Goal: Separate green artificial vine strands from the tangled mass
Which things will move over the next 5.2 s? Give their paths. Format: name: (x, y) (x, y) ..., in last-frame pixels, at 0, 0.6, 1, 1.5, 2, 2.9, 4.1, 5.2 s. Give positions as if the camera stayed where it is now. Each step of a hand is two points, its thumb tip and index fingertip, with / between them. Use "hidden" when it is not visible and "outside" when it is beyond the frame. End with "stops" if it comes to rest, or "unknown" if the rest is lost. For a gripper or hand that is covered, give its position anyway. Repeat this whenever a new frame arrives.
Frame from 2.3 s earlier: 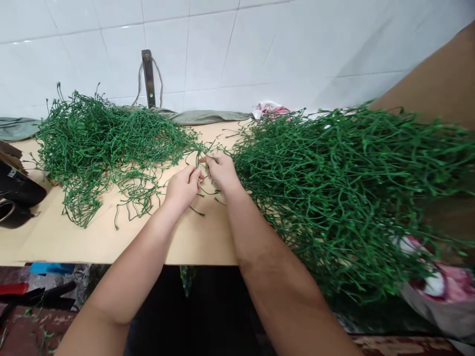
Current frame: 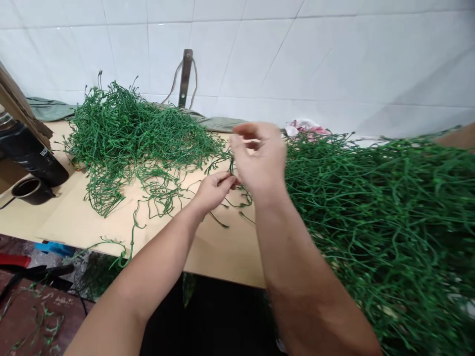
small bunch of green artificial vine strands: (229, 166) (234, 166) (236, 167) (239, 172) (227, 185) (234, 178) hidden (241, 176)
left hand: (235, 179)/(239, 185) (203, 164)/(207, 163) (79, 136)/(71, 110) (234, 162)/(232, 158) (209, 159)/(211, 163) (197, 153)/(200, 158) (280, 151)/(282, 141) (236, 167)/(231, 181)
right hand: (231, 135)/(230, 133) (238, 151)/(242, 159) (239, 156)/(239, 156) (236, 159)/(237, 162) (219, 167)/(228, 178) (234, 153)/(232, 168) (245, 145)/(221, 155) (243, 153)/(238, 164)

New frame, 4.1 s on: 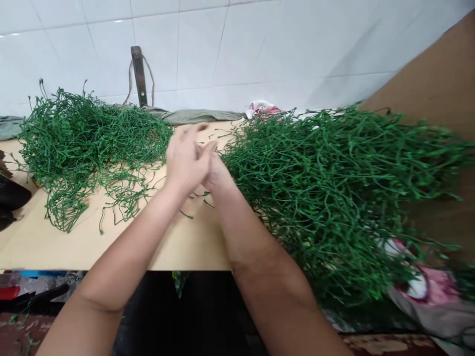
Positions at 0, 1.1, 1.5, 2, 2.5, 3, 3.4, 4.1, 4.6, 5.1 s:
small bunch of green artificial vine strands: hidden (197, 169) (184, 165) (183, 170) (183, 173) (183, 175) (181, 174) (185, 174) (190, 171) (198, 173)
left hand: (214, 143)/(216, 134) (189, 162)/(188, 176) (170, 160)/(176, 159) (180, 165)/(176, 151) (181, 159)/(180, 167) (180, 162)/(175, 166) (179, 156)/(174, 162) (181, 160)/(179, 172) (180, 148)/(178, 170) (167, 144)/(168, 169)
right hand: (191, 141)/(175, 153) (196, 147)/(194, 158) (182, 157)/(185, 156) (182, 161)/(181, 159) (177, 158)/(185, 161) (175, 159)/(187, 169) (176, 165)/(188, 170) (179, 157)/(188, 166) (186, 144)/(192, 164) (198, 134)/(204, 158)

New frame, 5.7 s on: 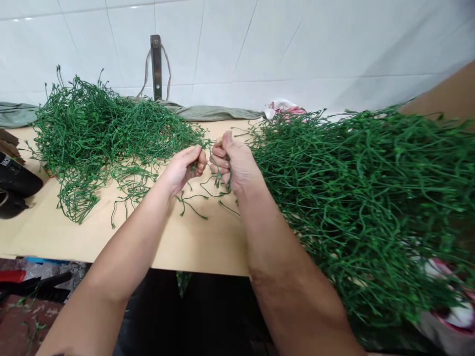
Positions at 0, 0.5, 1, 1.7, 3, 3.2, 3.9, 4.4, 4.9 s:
small bunch of green artificial vine strands: (220, 172) (226, 173) (235, 170) (221, 180) (226, 180) (226, 180) (224, 183) (221, 186) (221, 188)
green artificial vine strand: (207, 146) (216, 138) (265, 182) hidden hidden hidden hidden hidden hidden
left hand: (204, 144)/(202, 162) (208, 153)/(212, 171) (236, 172)/(225, 192) (206, 153)/(207, 160) (209, 159)/(207, 176) (214, 163)/(209, 172) (206, 144)/(205, 167) (195, 152)/(196, 167) (194, 153)/(192, 169)
right hand: (223, 127)/(220, 147) (213, 139)/(211, 149) (236, 137)/(237, 153) (197, 153)/(207, 156) (214, 145)/(218, 149) (216, 144)/(222, 151) (206, 151)/(213, 152) (196, 161)/(202, 163) (197, 168)/(193, 173)

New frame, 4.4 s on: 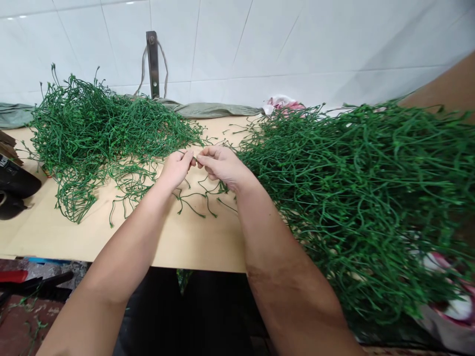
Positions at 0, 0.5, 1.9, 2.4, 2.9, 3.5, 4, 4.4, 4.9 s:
small bunch of green artificial vine strands: (218, 183) (218, 185) (212, 187) (223, 176) (219, 164) (211, 159) (212, 163) (219, 168) (225, 166)
green artificial vine strand: hidden hidden hidden hidden hidden hidden (199, 148) (199, 160) hidden
left hand: (193, 150)/(193, 165) (191, 151)/(189, 167) (194, 158)/(191, 172) (193, 142)/(194, 157) (209, 148)/(212, 159) (187, 146)/(194, 156) (195, 149)/(200, 159) (208, 167)/(207, 181) (209, 145)/(210, 159)
right hand: (193, 158)/(199, 161) (194, 166)/(191, 171) (195, 163)/(203, 170) (210, 144)/(207, 148) (227, 120)/(214, 132) (212, 130)/(208, 143) (208, 139)/(206, 149) (211, 141)/(210, 155) (225, 130)/(223, 146)

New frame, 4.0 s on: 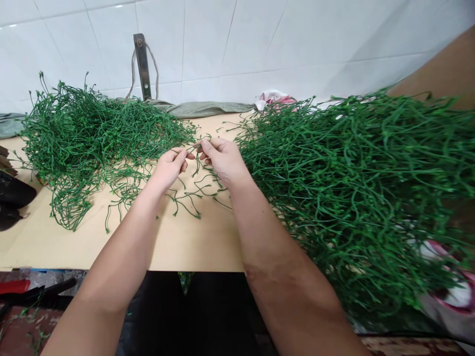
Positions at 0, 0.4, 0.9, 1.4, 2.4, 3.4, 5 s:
small bunch of green artificial vine strands: (205, 163) (212, 168) (218, 166) (199, 157) (217, 160) (233, 155) hidden
green artificial vine strand: (191, 149) (192, 161) hidden hidden hidden hidden hidden
green artificial vine strand: hidden hidden hidden hidden (199, 161) (246, 181) hidden
left hand: (187, 151)/(193, 160) (201, 168)/(201, 181) (199, 146)/(202, 160) (187, 153)/(192, 159) (202, 160)/(204, 170) (260, 189)/(227, 203) (215, 190)/(227, 201)
right hand: (199, 140)/(198, 150) (203, 142)/(203, 155) (215, 130)/(215, 145) (193, 144)/(197, 156) (213, 135)/(212, 149) (238, 132)/(235, 142) (170, 201)/(168, 198)

